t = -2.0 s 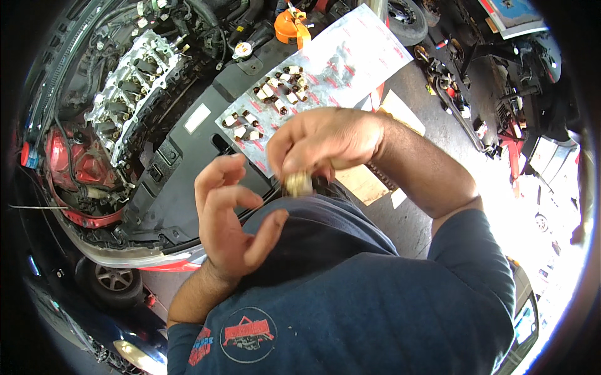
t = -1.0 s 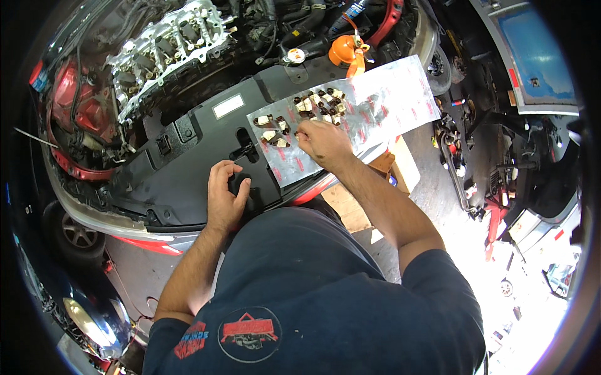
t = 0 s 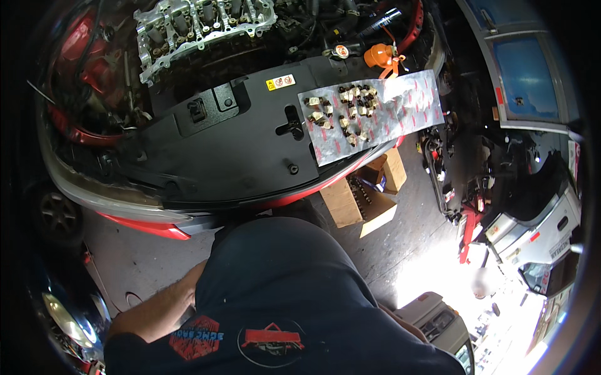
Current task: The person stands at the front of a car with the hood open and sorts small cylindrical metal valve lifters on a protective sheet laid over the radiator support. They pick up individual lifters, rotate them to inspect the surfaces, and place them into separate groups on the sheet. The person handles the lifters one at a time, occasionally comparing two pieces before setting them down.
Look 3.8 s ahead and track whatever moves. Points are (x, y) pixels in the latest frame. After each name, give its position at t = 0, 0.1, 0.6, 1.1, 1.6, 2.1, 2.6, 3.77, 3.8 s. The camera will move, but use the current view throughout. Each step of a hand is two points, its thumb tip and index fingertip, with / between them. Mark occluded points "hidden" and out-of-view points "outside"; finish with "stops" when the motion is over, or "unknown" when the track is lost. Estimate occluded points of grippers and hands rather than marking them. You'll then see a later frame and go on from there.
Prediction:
silver protective sheet with red print: (374, 114) (374, 114) (374, 114) (374, 114) (374, 114) (368, 114) (360, 117) (275, 149) (273, 145)
left hand: (222, 266)/(229, 271) (220, 262)/(225, 268) (208, 246)/(207, 247) (217, 244)/(212, 246) (286, 125)/(278, 126) (317, 149)/(308, 162) (305, 147)/(294, 157) (205, 189)/(201, 202) (205, 188)/(201, 202)
right hand: (338, 283)/(339, 287) (332, 288)/(333, 291) (321, 298)/(320, 299) (344, 248)/(338, 245) (379, 134)/(375, 123) (312, 91)/(306, 85) (305, 91)/(299, 89) (224, 106)/(217, 103) (236, 99)/(229, 96)

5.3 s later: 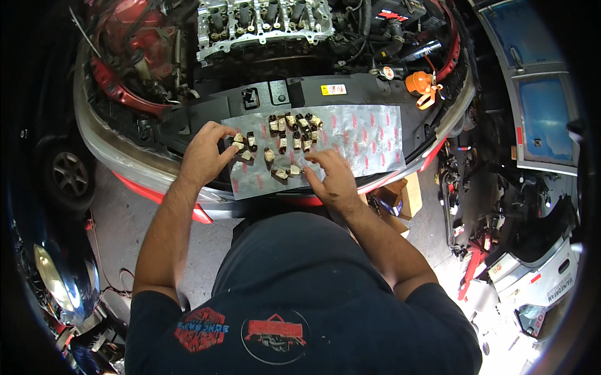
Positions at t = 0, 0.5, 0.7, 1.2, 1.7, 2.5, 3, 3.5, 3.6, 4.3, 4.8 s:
tape-wrapped metal valve lifter: (316, 121) (316, 121) (316, 121) (316, 118) (307, 173) (300, 170) (299, 171) (303, 172) (303, 172) (300, 179) (290, 201)
left hand: (232, 149)/(232, 135) (233, 155)/(237, 133) (233, 154)/(238, 134) (257, 166)/(258, 142) (309, 200)/(309, 143) (286, 176)/(283, 174) (279, 168)/(288, 180) (284, 177)/(288, 185) (282, 174)/(287, 182) (283, 174)/(279, 173) (275, 183)/(275, 192)
right hand: (307, 170)/(309, 158) (305, 177)/(303, 163) (315, 154)/(316, 143) (322, 116)/(314, 117) (324, 165)/(296, 161) (316, 172)/(304, 156) (308, 180)/(301, 162) (312, 180)/(307, 161) (313, 179)/(307, 162) (305, 191)/(297, 164) (297, 215)/(290, 186)

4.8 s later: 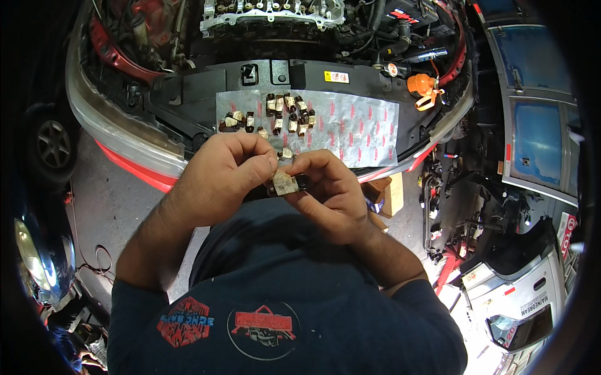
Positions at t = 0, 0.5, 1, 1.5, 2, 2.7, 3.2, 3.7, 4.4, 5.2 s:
tape-wrapped metal valve lifter: (285, 184) (282, 188) (279, 185) (281, 178) (282, 168) (279, 188) (271, 192) (269, 196) (273, 192) (280, 189)
left hand: (273, 162)/(271, 172) (274, 161)/(277, 176) (262, 161)/(258, 144) (269, 187)/(253, 150) (272, 189)/(259, 144) (268, 200)/(261, 152) (256, 193)/(257, 155) (257, 194)/(251, 163) (258, 195)/(258, 159) (271, 203)/(265, 177)
right hand: (291, 199)/(288, 168) (289, 207)/(282, 179) (285, 204)/(284, 172) (283, 199)/(284, 168) (292, 169)/(282, 164) (290, 177)/(278, 167) (281, 198)/(280, 177) (284, 205)/(286, 202) (287, 209)/(285, 200) (283, 203)/(284, 197)

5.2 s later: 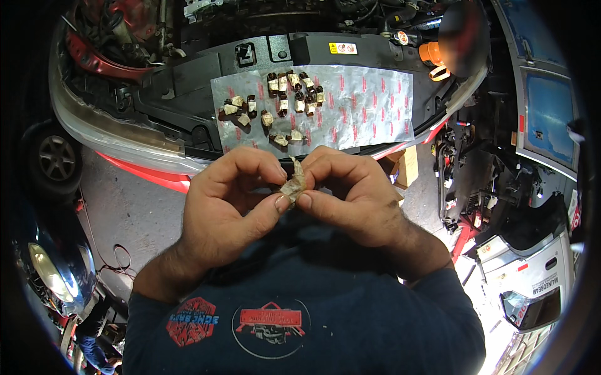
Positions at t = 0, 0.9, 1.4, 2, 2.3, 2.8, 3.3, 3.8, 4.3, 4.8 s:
tape-wrapped metal valve lifter: (291, 187) (287, 195) (277, 196) (270, 201) (277, 201) (282, 197) (283, 177) (290, 186) (294, 192) (295, 195)
left hand: (282, 205)/(273, 176) (276, 208)/(263, 172) (264, 202)/(252, 141) (263, 204)/(251, 142) (268, 206)/(258, 144) (267, 201)/(264, 147) (269, 194)/(271, 145) (275, 208)/(273, 156) (280, 206)/(282, 173) (281, 192)/(284, 191)
right hand: (296, 203)/(296, 194) (291, 210)/(291, 205) (290, 203)/(291, 177) (296, 198)/(298, 189) (291, 205)/(292, 191) (295, 195)/(297, 190) (293, 191)/(291, 179) (300, 194)/(297, 191) (306, 202)/(302, 201) (307, 205)/(302, 199)

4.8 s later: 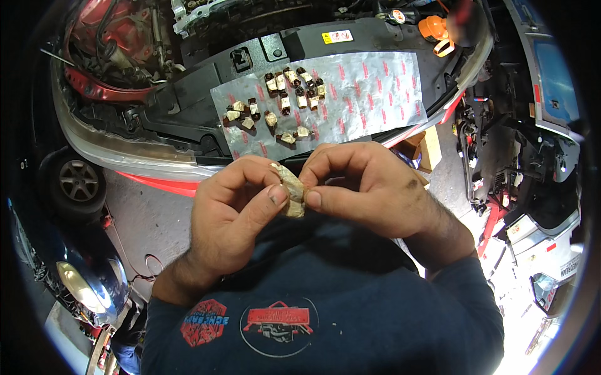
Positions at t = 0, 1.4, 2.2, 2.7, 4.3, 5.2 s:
tape-wrapped metal valve lifter: (292, 194) (285, 182) (280, 114) (354, 127) (307, 122) (303, 137)
left hand: (277, 193)/(281, 191) (273, 184)/(272, 177) (237, 133)/(245, 111) (337, 106)/(334, 93) (295, 82)/(299, 91) (290, 108)/(293, 105)
right hand: (305, 204)/(301, 197) (299, 192)/(301, 176) (289, 166)/(286, 106) (347, 158)/(360, 112) (308, 155)/(305, 106) (315, 158)/(332, 103)

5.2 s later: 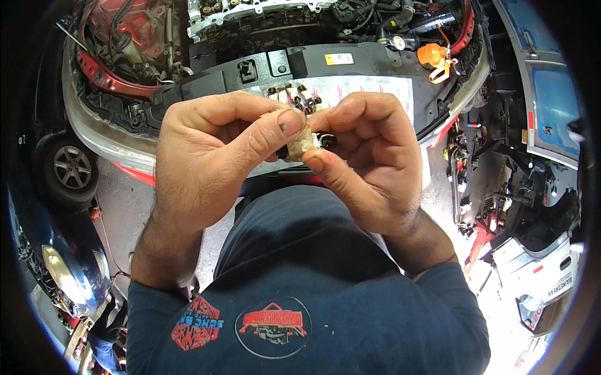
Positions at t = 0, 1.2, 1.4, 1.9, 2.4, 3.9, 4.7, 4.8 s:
tape-wrapped metal valve lifter: (302, 143) (351, 135) (382, 119) (391, 91) (390, 90) stops
left hand: (294, 118)/(296, 116) (250, 180)/(249, 170) (216, 217)/(223, 221) (235, 240)/(243, 246) (259, 235)/(267, 243) (252, 206)/(244, 216) (266, 206)/(257, 212) (263, 192)/(257, 189)
right hand: (310, 162)/(329, 117) (354, 143)/(358, 132) (380, 122)/(386, 118) (387, 96)/(398, 90) (382, 97)/(397, 86) (375, 94)/(400, 81) (391, 142)/(412, 126) (386, 181)/(399, 171)

